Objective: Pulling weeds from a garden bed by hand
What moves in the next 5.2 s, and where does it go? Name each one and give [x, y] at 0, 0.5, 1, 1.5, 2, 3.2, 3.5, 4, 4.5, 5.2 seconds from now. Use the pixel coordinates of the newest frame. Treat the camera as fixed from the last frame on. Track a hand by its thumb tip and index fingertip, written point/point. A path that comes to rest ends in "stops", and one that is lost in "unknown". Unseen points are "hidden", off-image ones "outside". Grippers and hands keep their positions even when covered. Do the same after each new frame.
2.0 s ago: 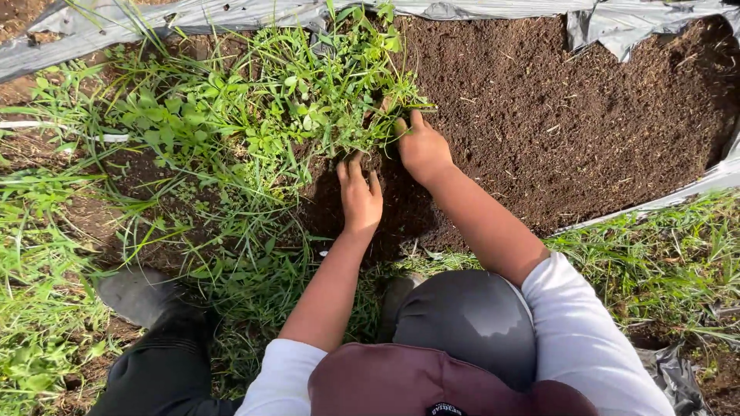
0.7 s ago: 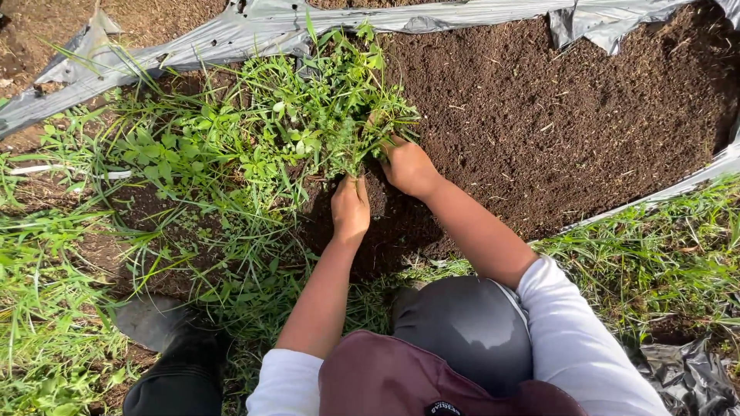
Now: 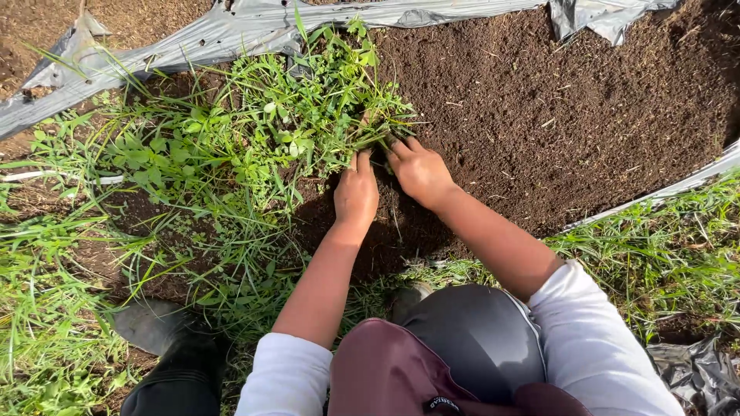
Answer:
bunch of grass and small weeds: [391, 139] [394, 101] [409, 153] [498, 155] [392, 94] [433, 117] [373, 166] [388, 194] [338, 158] [317, 144]
left hand: [365, 173]/[365, 157] [360, 191]/[368, 173] [377, 158]/[377, 136] [376, 135]/[367, 138] [392, 175]/[383, 166] [380, 214]/[375, 206] [340, 215]/[329, 201] [303, 208]/[289, 201] [320, 201]/[303, 187] [329, 194]/[308, 182]
right hand: [394, 164]/[391, 157] [384, 128]/[395, 117] [405, 168]/[411, 147] [477, 157]/[486, 157] [397, 110]/[375, 89] [420, 125]/[408, 119] [379, 170]/[366, 157] [390, 200]/[379, 187] [344, 170]/[334, 166] [341, 174]/[339, 162]

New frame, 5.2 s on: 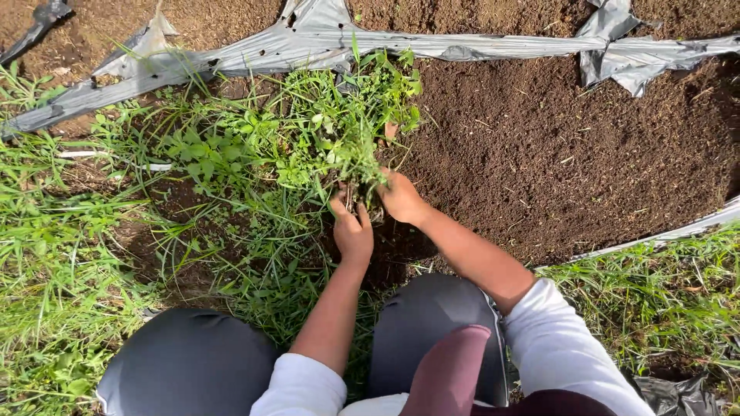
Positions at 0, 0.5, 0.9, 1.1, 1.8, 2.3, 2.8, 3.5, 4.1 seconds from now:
bunch of grass and small weeds: [365, 164] [450, 157] [387, 203] [398, 206] [454, 218] [468, 209] [625, 332] hidden hidden
left hand: [360, 207]/[342, 195] [358, 192]/[355, 189] [376, 233]/[379, 213] [384, 221]/[380, 207] [431, 231]/[427, 219] [450, 236]/[448, 227] [546, 343]/[589, 307] [329, 202]/[320, 184] [335, 202]/[326, 182]
right hand: [376, 190]/[373, 179] [458, 189]/[463, 168] [417, 242]/[404, 220] [431, 225]/[425, 202] [475, 240]/[485, 212] [470, 256]/[481, 234] [591, 362]/[609, 345] [374, 212]/[361, 202] [348, 189]/[342, 168]

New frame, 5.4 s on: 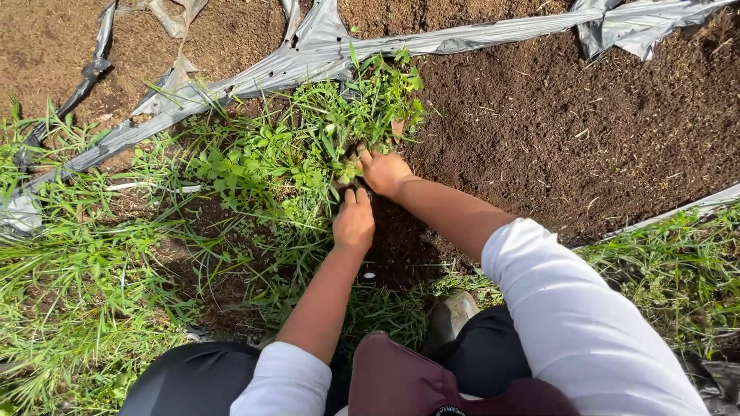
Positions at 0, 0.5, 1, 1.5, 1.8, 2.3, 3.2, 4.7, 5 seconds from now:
curled dry brown leaf: [398, 128] [398, 128] [398, 128] [423, 135] [451, 140] [483, 114] stops
left hand: [363, 204]/[358, 190] [321, 173]/[321, 158] [330, 179]/[330, 159] [374, 149]/[371, 136] [378, 151]/[373, 158] [372, 162]/[376, 137] [372, 153]/[364, 146] [369, 178]/[358, 166] [371, 180]/[356, 168]
right hand: [364, 172]/[363, 156] [377, 187]/[379, 188] [384, 161]/[380, 154] [399, 179]/[398, 164] [422, 183]/[418, 162] [385, 145]/[390, 138] [391, 141]/[389, 130] [391, 142]/[398, 145] [379, 141]/[384, 140]

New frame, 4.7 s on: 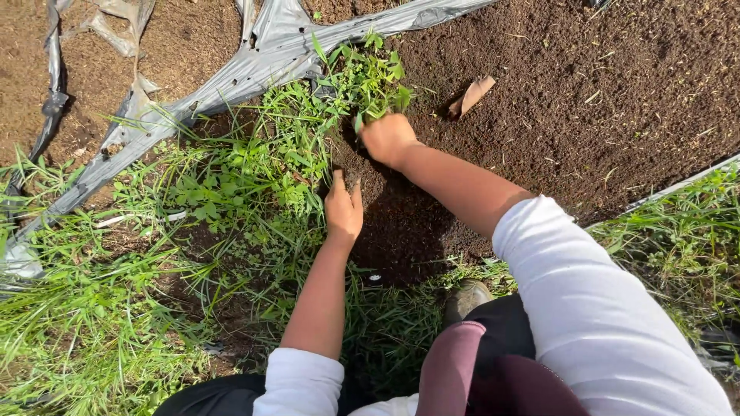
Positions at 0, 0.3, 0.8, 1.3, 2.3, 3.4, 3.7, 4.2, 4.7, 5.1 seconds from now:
small tuft of grassy weeds: [387, 110] [381, 108] [396, 108] [452, 106] [605, 245] hidden hidden hidden hidden hidden
bunch of broad-leaved weeds: hidden hidden hidden [393, 95] [393, 95] [437, 129] [466, 107] [394, 97] [432, 102] [385, 123]
bunch of leafy weeds and stems: hidden hidden hidden [370, 81] [370, 81] [370, 81] [397, 84] [370, 150] [396, 157] [366, 123]
left hand: [355, 183]/[342, 171] [358, 185]/[340, 173] [352, 181]/[335, 169] [399, 171]/[390, 152] [566, 276]/[574, 259] [387, 139]/[378, 124] [392, 85]/[387, 78] [377, 160]/[370, 152] [387, 161]/[387, 156] [363, 130]/[354, 120]
right hand: [374, 139]/[383, 142] [360, 142]/[365, 140] [399, 157]/[383, 144] [458, 145]/[442, 124] [613, 277]/[621, 263] [434, 135]/[431, 125] [448, 120]/[456, 109] [407, 103]/[409, 97] [425, 121]/[429, 114] [396, 141]/[395, 128]

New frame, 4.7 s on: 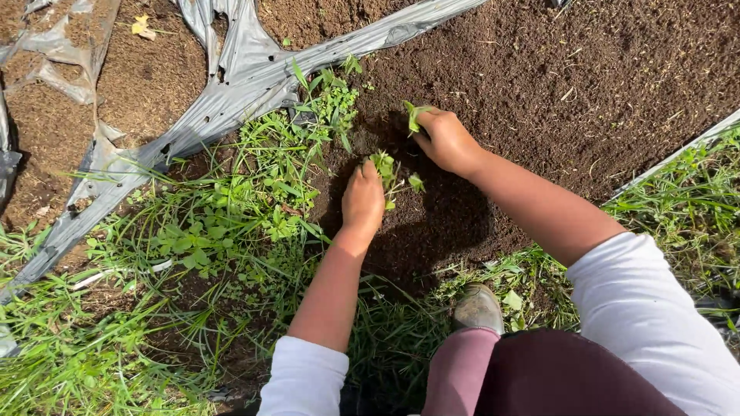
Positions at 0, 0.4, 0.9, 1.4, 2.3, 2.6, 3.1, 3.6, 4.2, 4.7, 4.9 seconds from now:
bunch of broad-leaved weeds: [414, 117] [367, 139] [359, 98] [403, 106] [360, 104] [309, 99] [374, 97] [328, 96] [366, 60] [383, 109] [386, 89]
bunch of leafy weeds and stems: [384, 173] [351, 146] [379, 178] [341, 142] [275, 110] [259, 104] [277, 91] [284, 93] [317, 91] [255, 142] [349, 197]
left hand: [374, 178]/[373, 172] [348, 152]/[336, 142] [369, 187]/[366, 174] [349, 160]/[315, 134] [289, 128]/[260, 118] [267, 112]/[274, 115] [269, 114]/[255, 73] [290, 114]/[278, 91] [298, 102]/[300, 95] [263, 152]/[270, 161] [337, 215]/[351, 197]
right hand: [408, 134]/[412, 127] [380, 155]/[377, 142] [375, 124]/[352, 90] [397, 114]/[385, 103] [386, 118]/[359, 90] [332, 96]/[302, 80] [392, 110]/[375, 94] [336, 95]/[325, 76] [383, 65]/[374, 39] [408, 113]/[387, 85] [398, 96]/[388, 79]

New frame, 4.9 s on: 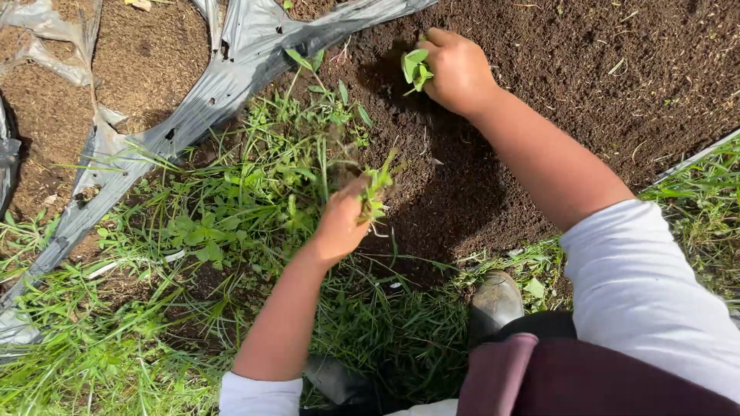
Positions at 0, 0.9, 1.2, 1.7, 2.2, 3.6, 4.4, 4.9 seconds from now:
bunch of broad-leaved weeds: [416, 69] [380, 86] [321, 89] [357, 69] [336, 142] [311, 123] [368, 115] [326, 119]
bunch of leafy weeds and stems: [376, 192] [351, 128] [388, 189] [396, 166] [366, 199] [364, 201] [316, 138] [358, 214]
left hand: [361, 209]/[376, 190] [351, 142]/[338, 113] [378, 201]/[375, 176] [378, 165]/[385, 154] [354, 209]/[342, 179] [351, 215]/[351, 182] [295, 126]/[290, 140] [340, 221]/[342, 186]
right hand: [428, 76]/[417, 57] [398, 98]/[380, 59] [344, 76]/[317, 55] [385, 86]/[360, 47] [366, 140]/[323, 125] [338, 117]/[300, 98] [371, 133]/[368, 127] [341, 132]/[329, 127]

